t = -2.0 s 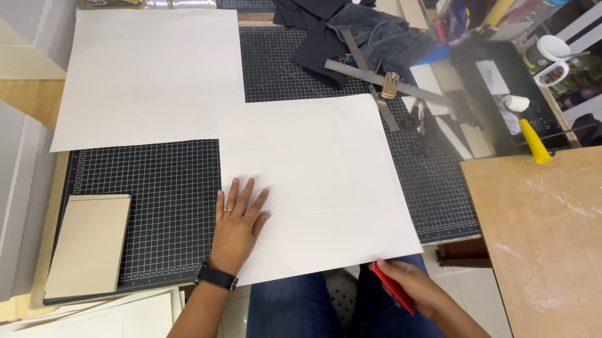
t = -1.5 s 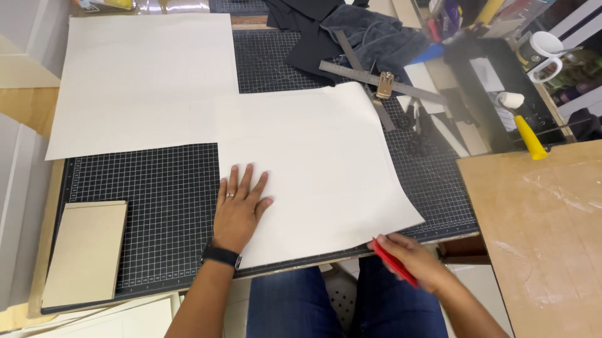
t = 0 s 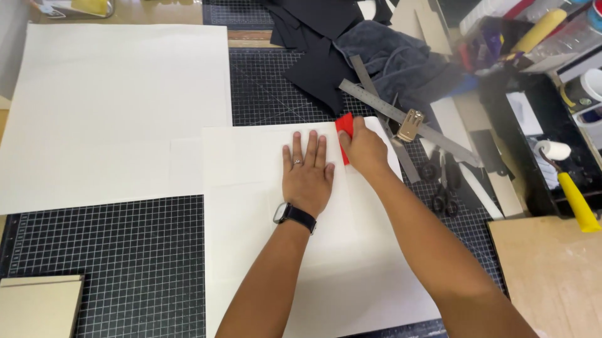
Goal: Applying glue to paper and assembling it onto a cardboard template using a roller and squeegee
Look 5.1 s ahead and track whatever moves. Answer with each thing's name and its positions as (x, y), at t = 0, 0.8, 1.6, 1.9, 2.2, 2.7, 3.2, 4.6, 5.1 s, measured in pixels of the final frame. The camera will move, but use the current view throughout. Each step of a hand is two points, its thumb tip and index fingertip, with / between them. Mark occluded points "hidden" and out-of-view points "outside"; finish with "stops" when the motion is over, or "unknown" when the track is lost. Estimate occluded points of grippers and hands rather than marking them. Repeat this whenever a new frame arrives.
red plastic squeegee: (346, 137) (348, 203) (311, 274) (292, 283) (291, 269) (292, 287) (292, 336) (358, 294) outside
left hand: (332, 165)/(323, 139) (314, 208)/(318, 183) (269, 255)/(268, 223) (256, 257)/(256, 224) (257, 257)/(256, 225) (256, 263)/(254, 229) (256, 262)/(252, 229) (322, 288)/(316, 251) (331, 287)/(324, 250)
right hand: (341, 133)/(354, 130) (349, 208)/(351, 205) (317, 280)/(314, 274) (301, 292)/(292, 283) (299, 278)/(291, 269) (299, 297)/(291, 288) outside/(295, 336) (366, 302)/(360, 294) outside

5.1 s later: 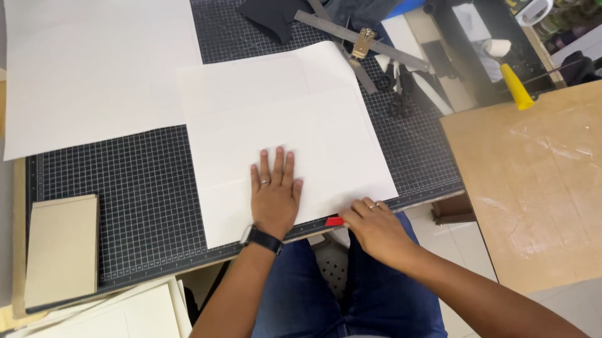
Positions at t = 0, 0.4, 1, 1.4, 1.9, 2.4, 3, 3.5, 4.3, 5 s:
red plastic squeegee: (343, 219) (348, 195) (339, 176) (343, 186) (322, 157) (324, 181) (261, 173) (268, 224) (354, 197) (262, 201)
left hand: (300, 180)/(292, 154) (321, 177)/(313, 152) (322, 177)/(315, 152) (323, 177)/(314, 152) (284, 181)/(272, 155) (252, 186)/(242, 160) (231, 191)/(222, 165) (225, 190)/(217, 165) (226, 192)/(218, 166) (220, 197)/(213, 171)
right hand: (345, 225)/(343, 220) (342, 194)/(355, 196) (335, 175)/(347, 179) (340, 186)/(351, 188) (328, 162)/(325, 159) (329, 188)/(325, 184) (263, 182)/(261, 177) (271, 232)/(271, 227) (355, 205)/(357, 198) (254, 201)/(273, 198)

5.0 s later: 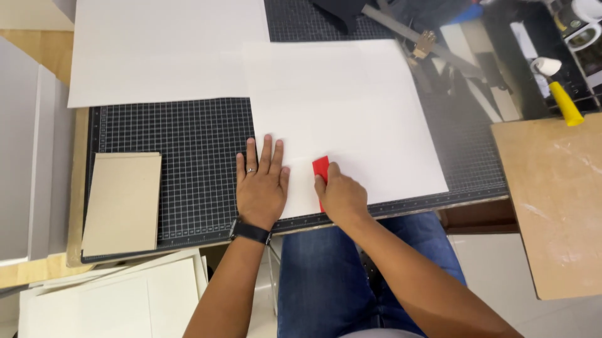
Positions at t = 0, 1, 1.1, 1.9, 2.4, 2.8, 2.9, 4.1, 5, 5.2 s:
red plastic squeegee: (322, 179) (329, 156) (327, 153) (329, 175) (337, 191) (313, 72) (311, 62) (347, 32) (372, 163) (365, 142)
left hand: (287, 168)/(281, 143) (286, 171)/(280, 145) (286, 170)/(280, 144) (289, 169)/(282, 143) (297, 169)/(291, 142) (301, 170)/(293, 140) (301, 169)/(294, 140) (347, 139)/(342, 109) (317, 135)/(312, 111) (313, 135)/(307, 113)
right hand: (317, 178)/(331, 178) (337, 163)/(334, 159) (336, 160)/(331, 156) (330, 183)/(330, 179) (345, 198)/(335, 191) (330, 78)/(314, 69) (329, 68)/(313, 59) (360, 35)/(349, 31) (380, 167)/(371, 165) (371, 147)/(363, 144)

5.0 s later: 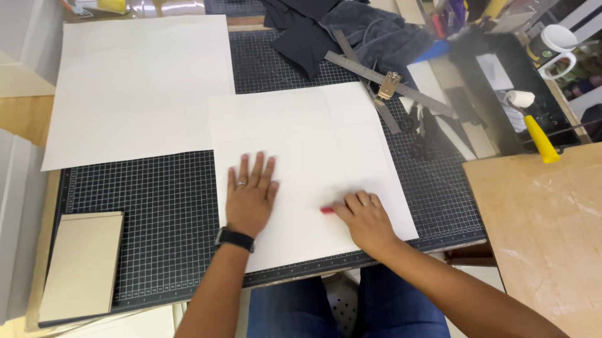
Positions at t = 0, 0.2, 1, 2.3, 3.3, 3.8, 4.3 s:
red plastic squeegee: (337, 208) (330, 187) (300, 219) (362, 244) (324, 191) (296, 178) (396, 179)
left hand: (277, 184)/(274, 159) (273, 184)/(269, 161) (258, 194)/(254, 169) (256, 192)/(252, 168) (295, 228)/(284, 199) (267, 229)/(258, 202) (249, 172)/(220, 159)
right hand: (344, 213)/(337, 210) (335, 193)/(329, 189) (305, 223)/(297, 219) (370, 249)/(363, 243) (329, 195)/(322, 191) (302, 184)/(295, 179) (402, 191)/(402, 169)

